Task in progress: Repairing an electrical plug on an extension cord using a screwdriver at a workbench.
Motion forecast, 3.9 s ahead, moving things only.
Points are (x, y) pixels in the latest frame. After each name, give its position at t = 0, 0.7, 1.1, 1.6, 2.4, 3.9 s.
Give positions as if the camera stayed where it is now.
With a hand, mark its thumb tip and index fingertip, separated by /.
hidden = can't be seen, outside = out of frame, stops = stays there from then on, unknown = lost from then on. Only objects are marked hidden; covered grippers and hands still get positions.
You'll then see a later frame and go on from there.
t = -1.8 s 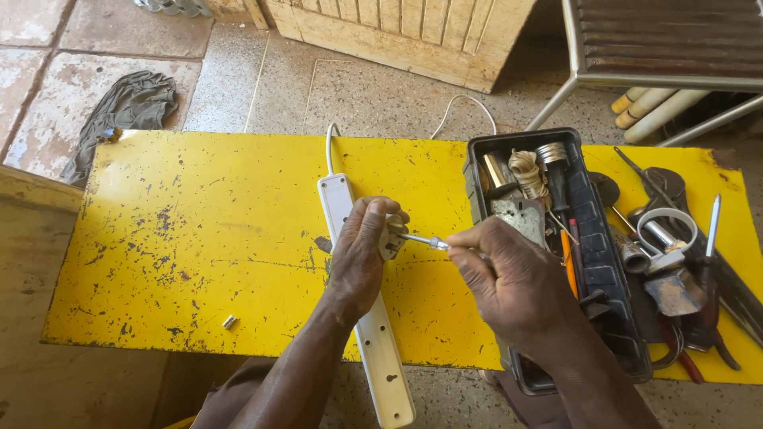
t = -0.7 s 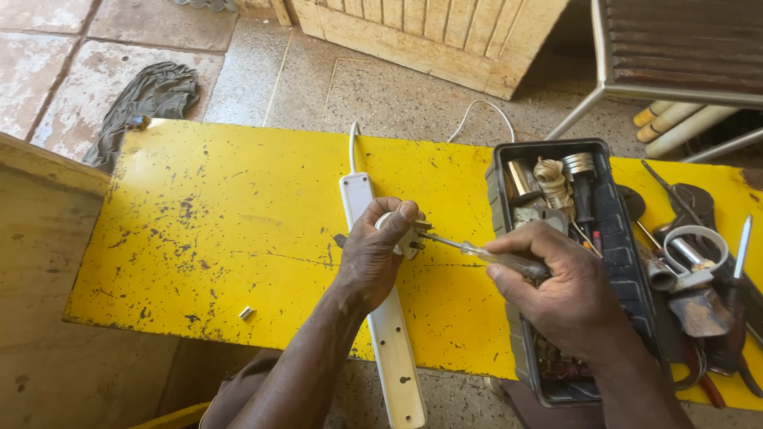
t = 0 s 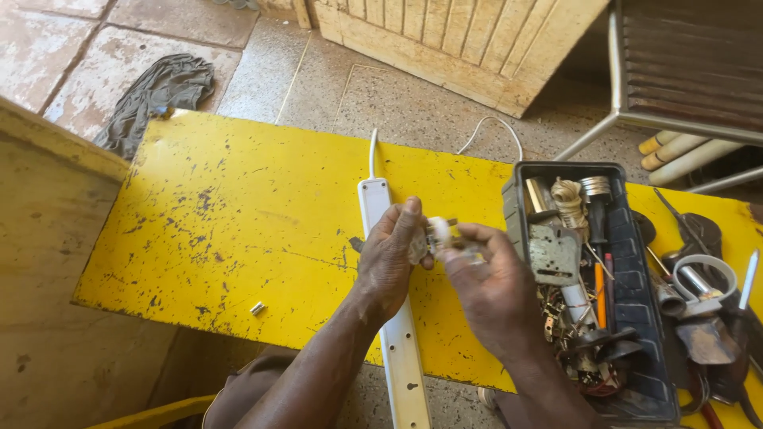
clear-handled tester screwdriver: (472, 254) (519, 238) (510, 241) (507, 242) (510, 245) (493, 248)
white plug body with pins and terminals: (441, 235) (457, 232) (453, 237) (452, 236) (451, 241) (431, 246)
white plug cover: (418, 244) (402, 231) (387, 240) (342, 234) (339, 244) (339, 244)
left hand: (413, 203)/(423, 220) (438, 228)/(426, 222) (386, 201)/(391, 207) (348, 235)/(354, 209) (340, 204)/(346, 196) (411, 235)/(430, 214)
right hand: (444, 255)/(457, 230) (476, 245)/(464, 228) (468, 244)/(458, 229) (467, 245)/(460, 230) (469, 251)/(461, 233) (451, 253)/(442, 238)

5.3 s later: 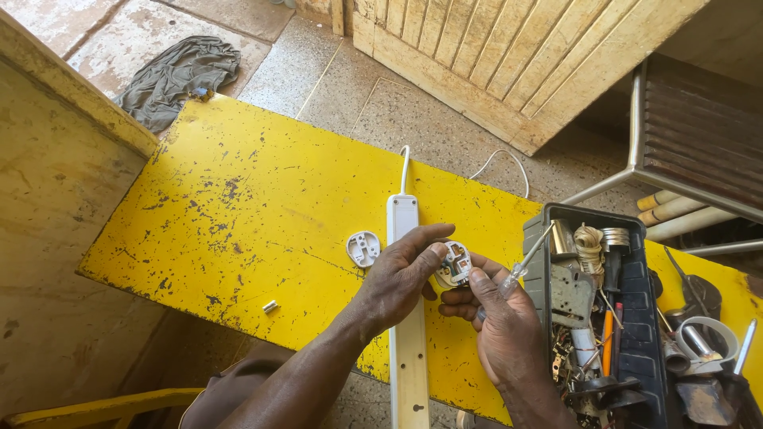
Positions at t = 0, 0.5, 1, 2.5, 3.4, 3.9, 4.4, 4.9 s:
clear-handled tester screwdriver: (515, 274) (508, 277) (480, 266) (492, 280) (485, 293) (482, 285) (474, 285) (504, 283)
white plug body with pins and terminals: (453, 265) (442, 268) (402, 248) (420, 272) (420, 276) (420, 281) (419, 284) (411, 261)
left hand: (441, 247)/(456, 231) (418, 229)/(463, 245) (375, 206)/(417, 229) (412, 225)/(438, 257) (421, 229)/(442, 266) (430, 231)/(448, 274) (425, 231)/(450, 273) (399, 210)/(434, 244)
right hand: (476, 272)/(464, 259) (468, 279)/(453, 260) (487, 291)/(487, 257) (513, 290)/(518, 274) (496, 304)/(505, 290) (506, 291)/(496, 280) (500, 292)/(489, 281) (522, 303)/(521, 289)

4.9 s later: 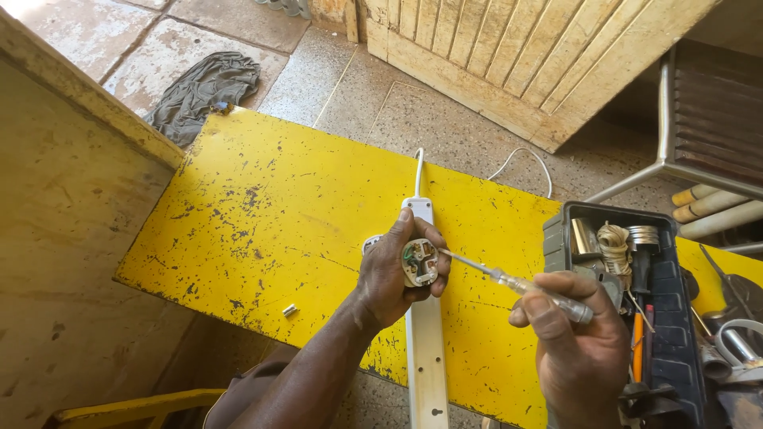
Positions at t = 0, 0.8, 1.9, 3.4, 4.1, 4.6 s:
clear-handled tester screwdriver: (515, 284) (495, 294) (485, 299) (506, 283) (490, 294) (500, 287)
left hand: (407, 212)/(442, 245) (410, 217)/(445, 245) (400, 215)/(436, 242) (406, 216)/(441, 249) (412, 219)/(443, 257) (377, 223)/(373, 238)
right hand: (534, 304)/(533, 290) (516, 298)/(516, 289) (495, 317)/(499, 294) (523, 299)/(523, 280) (496, 317)/(495, 316) (514, 303)/(519, 283)

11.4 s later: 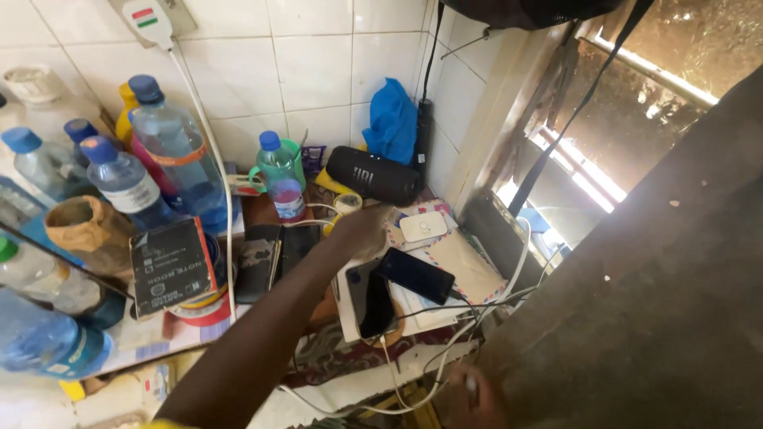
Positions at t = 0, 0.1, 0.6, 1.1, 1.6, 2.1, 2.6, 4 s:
clear-handled tester screwdriver: (471, 384) (467, 349) (444, 291) (440, 292) (451, 278) (451, 257) (452, 254) (445, 254)
dark blue smartphone: (416, 275) (415, 273) (407, 266) (402, 262) (407, 267) stops
black charging cable: (463, 298) (463, 298) (446, 293) (437, 293) (437, 270) (437, 250) stops
left hand: (377, 229)/(396, 207) (372, 248)/(380, 243) (363, 252)/(384, 252) (366, 238)/(381, 241) (391, 228)/(396, 223) (422, 241)/(417, 214) (424, 246)/(417, 217) (422, 248)/(419, 215)
right hand: (458, 364)/(445, 376) (459, 337)/(454, 333) (436, 289)/(443, 283) (431, 295)/(441, 294) (439, 273)/(443, 264) (430, 253)/(436, 249) (436, 248)/(441, 243) (427, 250)/(434, 247)

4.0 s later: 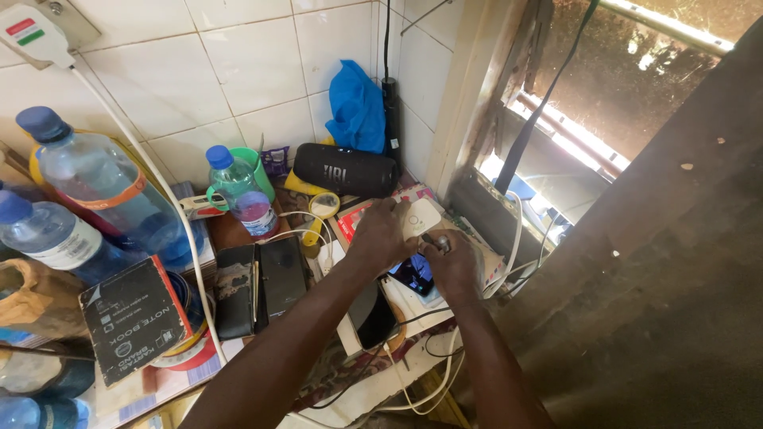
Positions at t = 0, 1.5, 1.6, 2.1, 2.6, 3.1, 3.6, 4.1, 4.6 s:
clear-handled tester screwdriver: (442, 243) (451, 241) (451, 258) (433, 280) (418, 276) (441, 292) (503, 420) outside outside
dark blue smartphone: (412, 273) (412, 273) (412, 273) (402, 265) (394, 263) (415, 273) (436, 366) (404, 403) (369, 406)
left hand: (417, 241)/(408, 206) (412, 230)/(402, 192) (412, 233)/(403, 195) (342, 254)/(351, 241) (335, 340)/(344, 329) (365, 339)/(374, 333) (433, 387)/(436, 369) (407, 412)/(427, 391) (367, 394)/(394, 372)
right hand: (423, 243)/(429, 238) (441, 236)/(443, 229) (438, 254)/(442, 249) (412, 283)/(429, 255) (400, 290)/(418, 244) (414, 295)/(449, 261) (466, 403)/(468, 381) outside/(416, 385) outside/(414, 404)

